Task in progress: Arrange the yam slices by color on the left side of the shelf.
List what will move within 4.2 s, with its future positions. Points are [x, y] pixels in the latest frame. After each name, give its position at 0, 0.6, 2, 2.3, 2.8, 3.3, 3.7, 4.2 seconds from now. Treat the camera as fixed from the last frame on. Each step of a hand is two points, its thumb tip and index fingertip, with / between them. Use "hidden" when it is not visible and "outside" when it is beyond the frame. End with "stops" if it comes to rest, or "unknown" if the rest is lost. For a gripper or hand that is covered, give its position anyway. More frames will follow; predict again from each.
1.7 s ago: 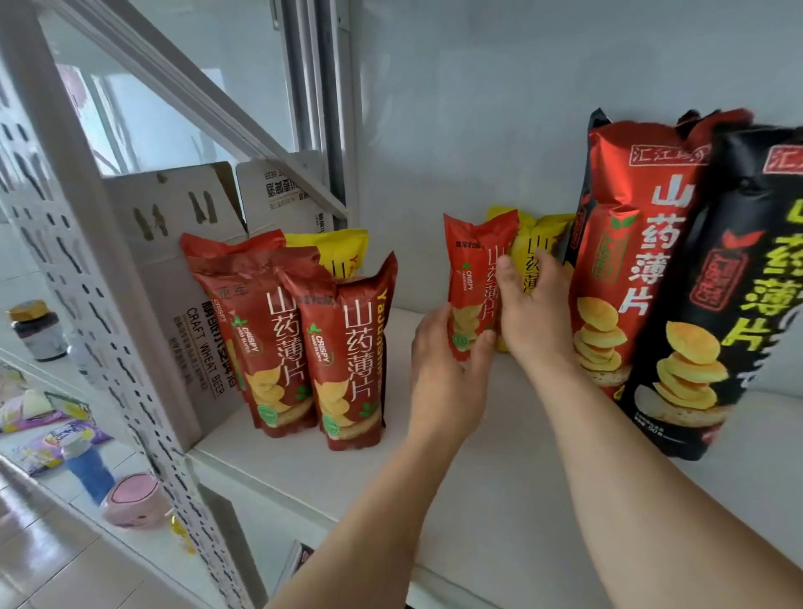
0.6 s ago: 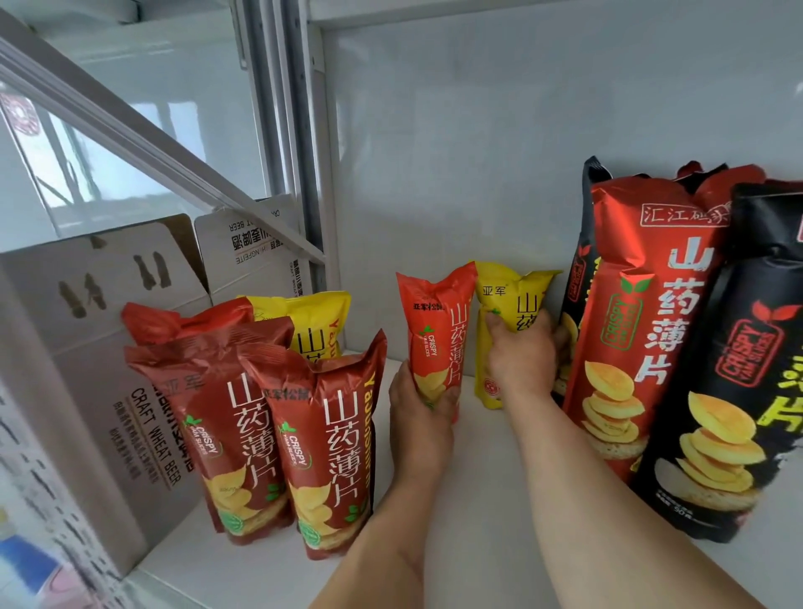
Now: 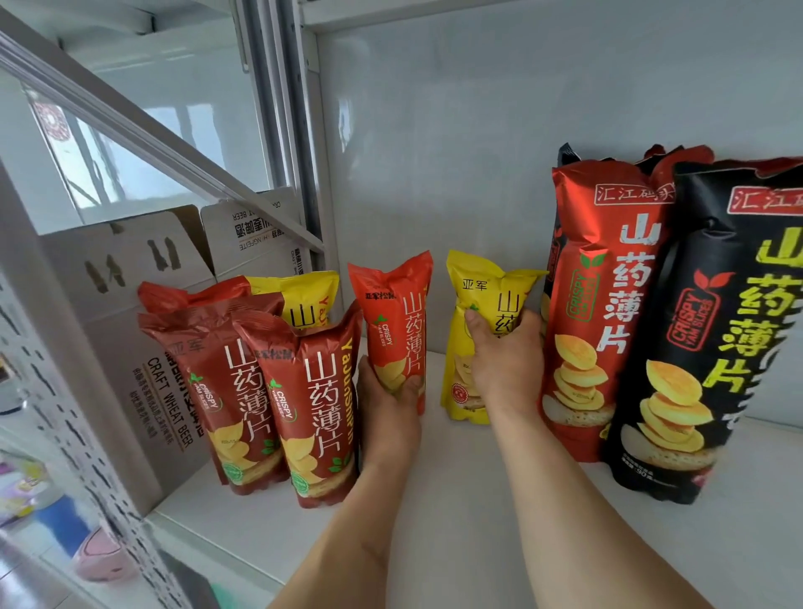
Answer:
small bright red yam chip bag: [393, 326] [384, 336] [390, 279] stops
small yellow yam chip bag: [487, 329] [476, 370] [380, 380] stops
tall red yam chip bag: [600, 308] [600, 308] [600, 308] [600, 308] [588, 312] [554, 326] [540, 342] [538, 354]
tall black yam chip bag: [709, 333] [709, 333] [709, 333] [709, 333] [701, 332] [703, 326] [704, 329] [655, 325]
left hand: [413, 371]/[368, 348] [411, 416]/[368, 393] [484, 466]/[464, 421] [593, 398]/[525, 351] [629, 415]/[568, 363] [574, 448]/[521, 384] [547, 475]/[511, 411] [549, 495]/[511, 428]
right hand: [474, 307]/[502, 312] [465, 348]/[491, 337] [519, 398]/[560, 368] [703, 395]/outside [656, 420]/[712, 383] [658, 424]/[711, 397] [655, 437]/[712, 400] [626, 439]/[667, 403]

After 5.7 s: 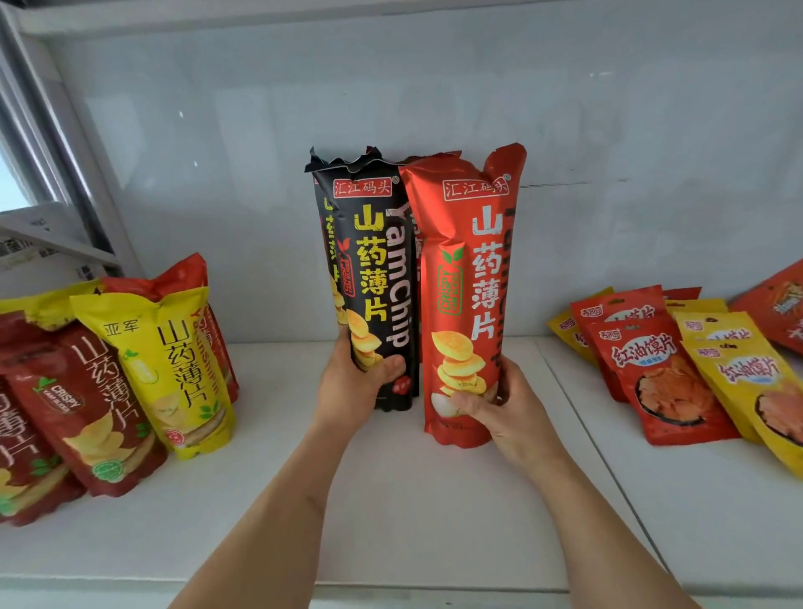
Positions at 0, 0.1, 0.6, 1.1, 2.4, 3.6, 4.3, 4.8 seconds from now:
tall red yam chip bag: [463, 299] [458, 298] [426, 292] [423, 284] [418, 266] [458, 265] [452, 270] [452, 270]
tall black yam chip bag: [374, 283] [357, 286] [333, 277] stops
left hand: [403, 362]/[371, 325] [386, 364]/[358, 331] [358, 355]/[334, 321] [441, 393]/[384, 348] [448, 357]/[411, 321] [477, 365]/[445, 325] [431, 373]/[412, 354] [292, 319]/[303, 310]
right hand: [450, 392]/[474, 352] [445, 389]/[473, 351] [413, 378]/[445, 346] [419, 279]/[476, 235] [422, 319]/[440, 281] [461, 312]/[467, 288] [457, 312]/[518, 274] [347, 359]/[393, 327]

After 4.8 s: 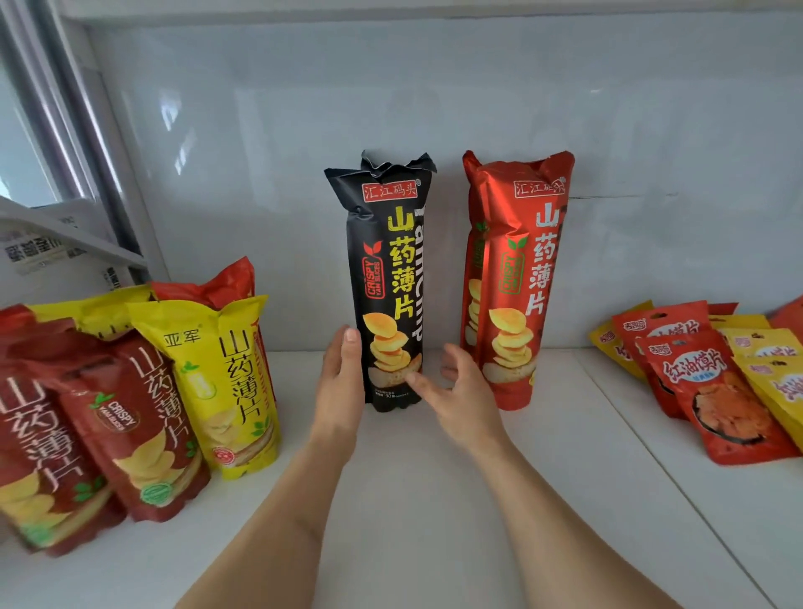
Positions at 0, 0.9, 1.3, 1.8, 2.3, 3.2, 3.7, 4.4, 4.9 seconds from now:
tall black yam chip bag: [388, 286] [404, 283] [407, 287] [423, 293] [434, 292] [425, 285] [422, 277] [425, 278] [432, 275]
tall black yam chip bag: [391, 163] [386, 165] [399, 163] [397, 249] [397, 250] [383, 260] [386, 255] stops
left hand: [350, 329]/[356, 319] [372, 283]/[393, 287] [369, 293]/[411, 304] [404, 291]/[418, 294] [420, 302]/[411, 286] [421, 328]/[394, 293] [426, 335]/[399, 296] [438, 343]/[409, 312] [385, 396]/[366, 373]
right hand: [405, 372]/[444, 339] [385, 383]/[427, 341] [384, 384]/[430, 340] [400, 393]/[449, 344] [404, 391]/[449, 347] [406, 388]/[451, 348] [402, 371]/[449, 343] [420, 383]/[453, 382] [403, 424]/[428, 399]

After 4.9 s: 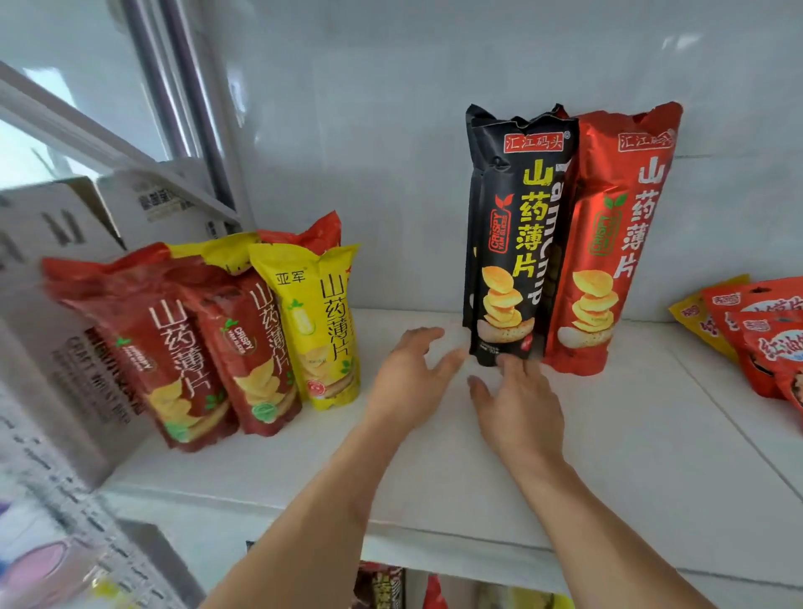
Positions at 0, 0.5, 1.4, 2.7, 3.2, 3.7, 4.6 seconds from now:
small dark red yam chip bag: [161, 358] [161, 358] [130, 361] [453, 367] [454, 348] [414, 315] [399, 265]
small dark red yam chip bag: [245, 352] [245, 352] [251, 357] [548, 406] [528, 392] [459, 369] [432, 334]
left hand: [461, 346]/[441, 326] [252, 388]/[237, 369] [134, 381]/[137, 365] [474, 396]/[442, 352] [466, 369]/[431, 345] [398, 345]/[407, 332] [431, 313]/[395, 264]
right hand: [475, 376]/[499, 355] [313, 386]/[327, 361] [211, 412]/[264, 374] [533, 477]/[564, 394] [504, 451]/[541, 393] [433, 417]/[475, 370] [394, 375]/[445, 341]

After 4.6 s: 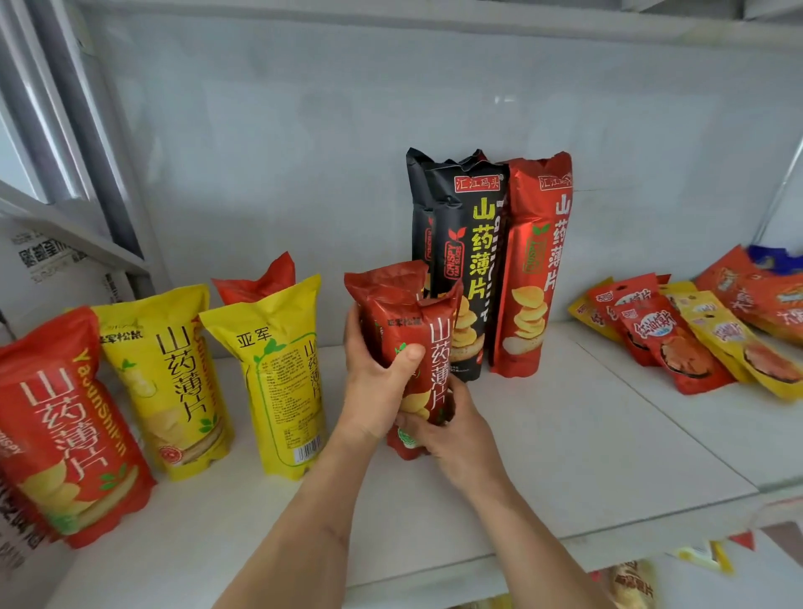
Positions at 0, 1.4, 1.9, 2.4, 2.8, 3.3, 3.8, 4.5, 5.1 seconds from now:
small bright red yam chip bag: [260, 283] [260, 283] [260, 283] [260, 283] [260, 283] [260, 283] [279, 325] [318, 384] [315, 402]
small yellow yam chip bag: [279, 377] [279, 377] [279, 377] [279, 377] [279, 377] [279, 377] [240, 375] [225, 374] [228, 375]
small dark red yam chip bag: [376, 301] [373, 249] stops
small dark red yam chip bag: [418, 364] [387, 298] [388, 307] stops
left hand: [424, 344]/[365, 299] [362, 286]/[362, 289] [385, 299]/[365, 290] [379, 315]/[358, 309] [341, 376]/[338, 374] [255, 399]/[191, 387] [251, 411]/[200, 390] [229, 409]/[187, 398] [81, 437]/outside
right hand: [390, 411]/[427, 368] [364, 362]/[396, 330] [374, 367]/[400, 345] [387, 389]/[410, 354] [347, 373]/[351, 359] [273, 341]/[294, 319] [274, 354]/[279, 338] [338, 412]/[341, 378] [303, 464]/[334, 404]

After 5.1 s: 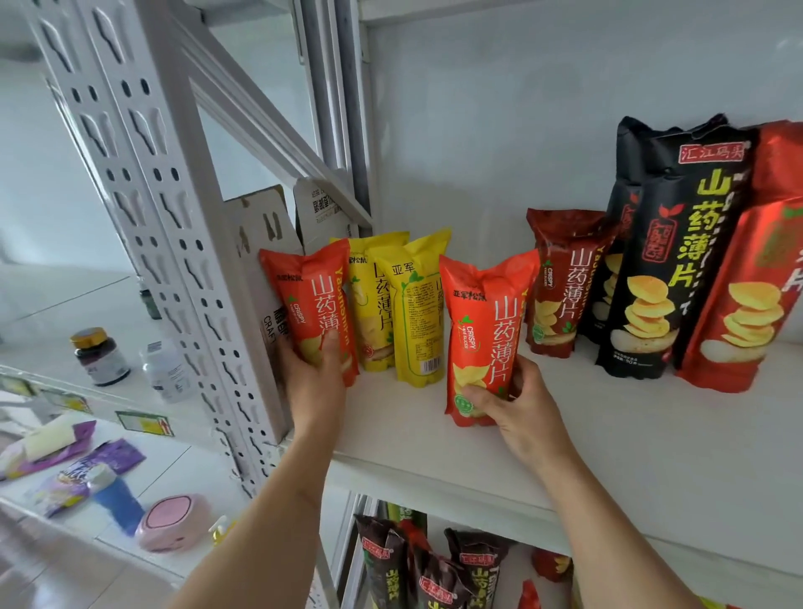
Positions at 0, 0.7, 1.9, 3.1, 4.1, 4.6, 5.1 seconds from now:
small bright red yam chip bag: [484, 337] [508, 355] [542, 361] [506, 285] [504, 273] [507, 274] [504, 280]
small bright red yam chip bag: [316, 314] [372, 335] [488, 315] [483, 239] [484, 231] [486, 230] [482, 239]
left hand: [333, 322]/[287, 323] [382, 365]/[342, 334] [559, 394]/[475, 315] [503, 291]/[478, 273] [506, 278]/[487, 269] [509, 279]/[490, 269] [486, 327]/[467, 317]
right hand: [463, 388]/[495, 352] [493, 416]/[512, 373] [530, 429]/[551, 376] [485, 333]/[510, 304] [489, 324]/[510, 313] [494, 327]/[511, 320] [506, 350]/[510, 344]

